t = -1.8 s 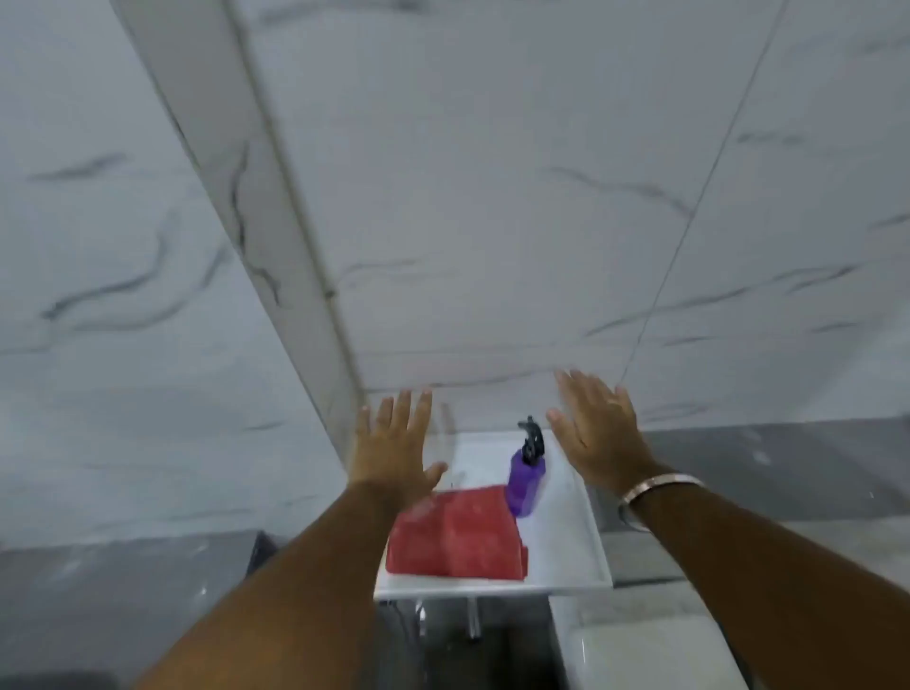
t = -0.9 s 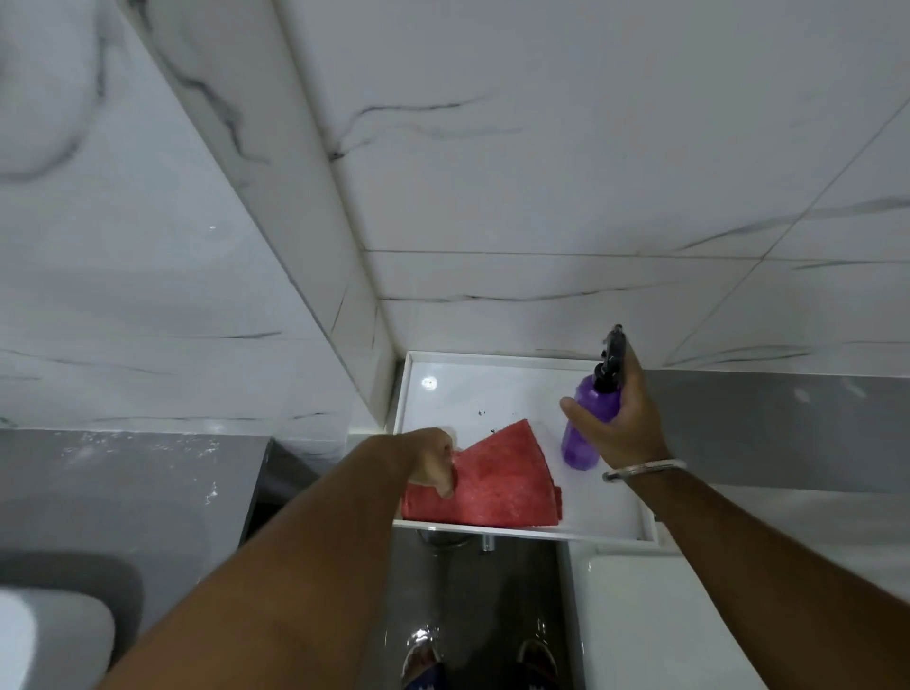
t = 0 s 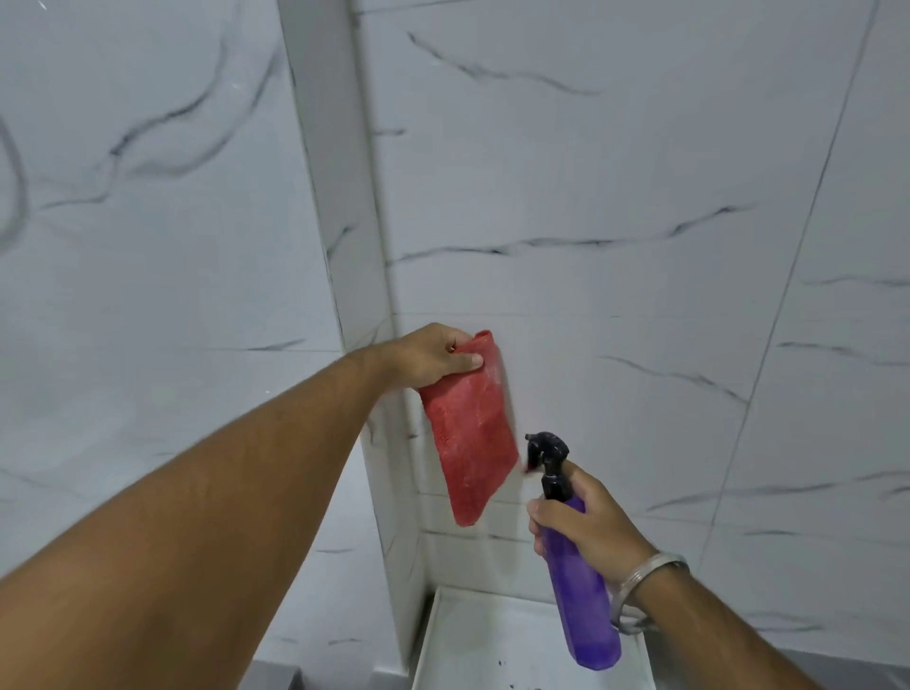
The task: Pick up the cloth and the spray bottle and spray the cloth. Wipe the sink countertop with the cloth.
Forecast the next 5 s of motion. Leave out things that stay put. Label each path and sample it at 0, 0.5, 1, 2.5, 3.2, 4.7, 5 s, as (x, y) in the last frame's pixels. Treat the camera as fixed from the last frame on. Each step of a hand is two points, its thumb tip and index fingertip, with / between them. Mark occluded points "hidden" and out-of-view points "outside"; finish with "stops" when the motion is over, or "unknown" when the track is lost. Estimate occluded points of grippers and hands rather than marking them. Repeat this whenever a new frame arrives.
red cloth: (471, 427) (472, 418) (467, 425) (468, 562) (143, 576) (37, 664) outside
purple spray bottle: (574, 559) (570, 565) (566, 563) (624, 684) hidden hidden hidden
left hand: (482, 357)/(482, 369) (476, 346)/(487, 357) (475, 353)/(489, 365) (454, 498)/(472, 507) (84, 584)/(104, 560) outside outside
right hand: (531, 507)/(527, 489) (524, 512)/(523, 501) (521, 501)/(524, 496) outside (203, 579)/(205, 564) (0, 688)/(1, 654) outside

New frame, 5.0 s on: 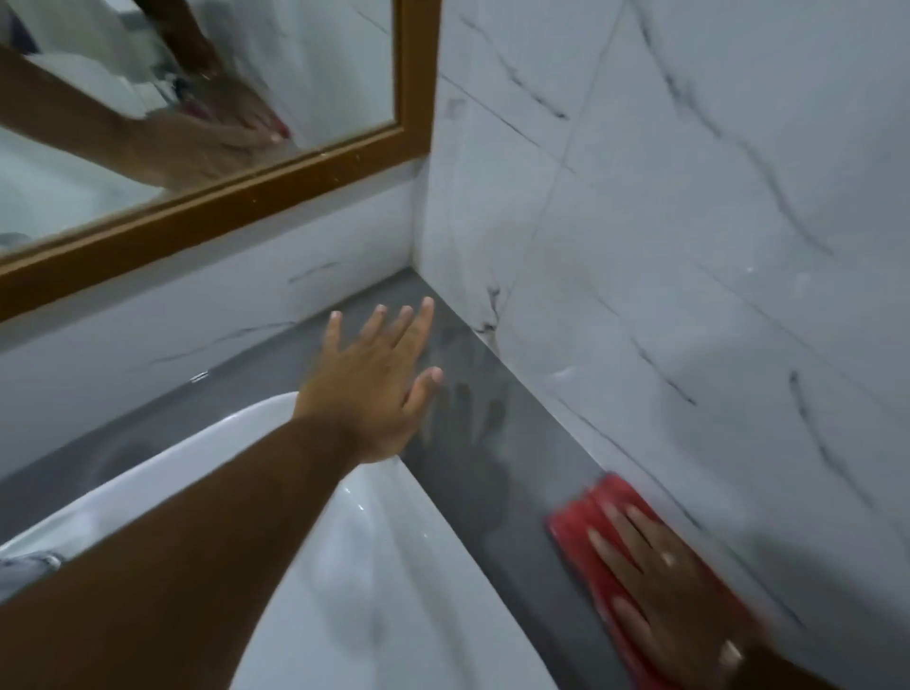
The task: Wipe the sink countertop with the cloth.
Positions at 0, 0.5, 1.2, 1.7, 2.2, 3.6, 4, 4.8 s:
red cloth: (626, 562) (458, 368) (638, 587) (649, 650) outside outside (573, 645) outside
left hand: (433, 364)/(422, 298) (436, 367)/(422, 303) (537, 506)/(515, 422) outside outside outside outside unknown
right hand: (603, 579)/(582, 509) (428, 373)/(430, 329) (626, 615)/(600, 545) outside/(576, 638) outside outside (515, 676)/(484, 605) outside

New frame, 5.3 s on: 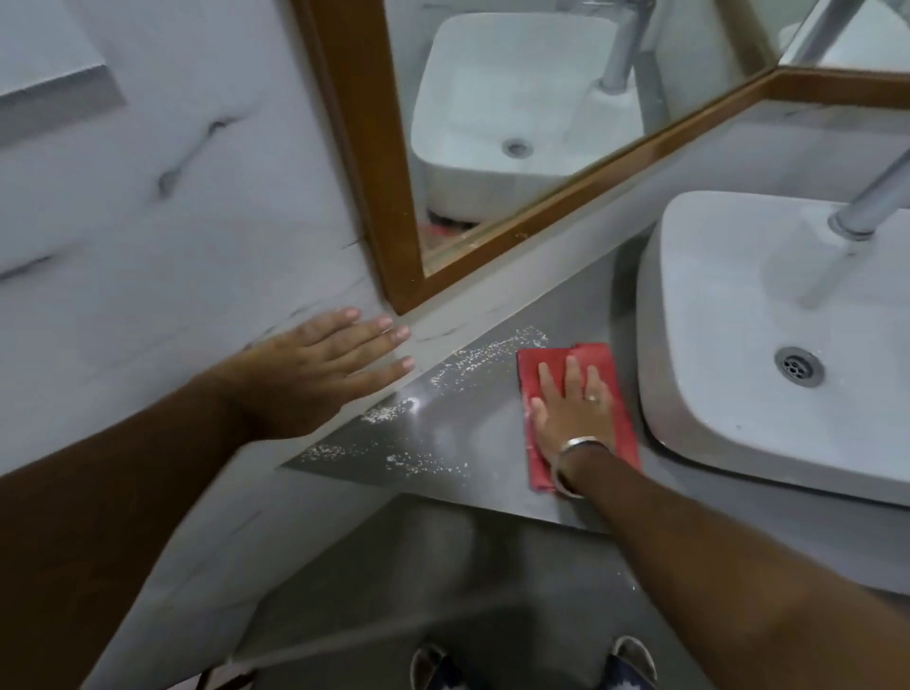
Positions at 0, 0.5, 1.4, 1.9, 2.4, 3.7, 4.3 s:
red cloth: (574, 413) (524, 369) (421, 451) (400, 460) (375, 446) (542, 423) (537, 473)
left hand: (343, 372)/(401, 340) (245, 318)/(234, 224) (260, 315)/(242, 226) (262, 311)/(252, 224) (257, 306)/(250, 219) (311, 358)/(297, 283) (492, 434)/(492, 416)
right hand: (524, 414)/(528, 376) (481, 350)/(512, 330) (430, 457)/(405, 441) (403, 500)/(364, 459) (393, 509)/(348, 471) (525, 470)/(488, 435) (563, 449)/(558, 429)

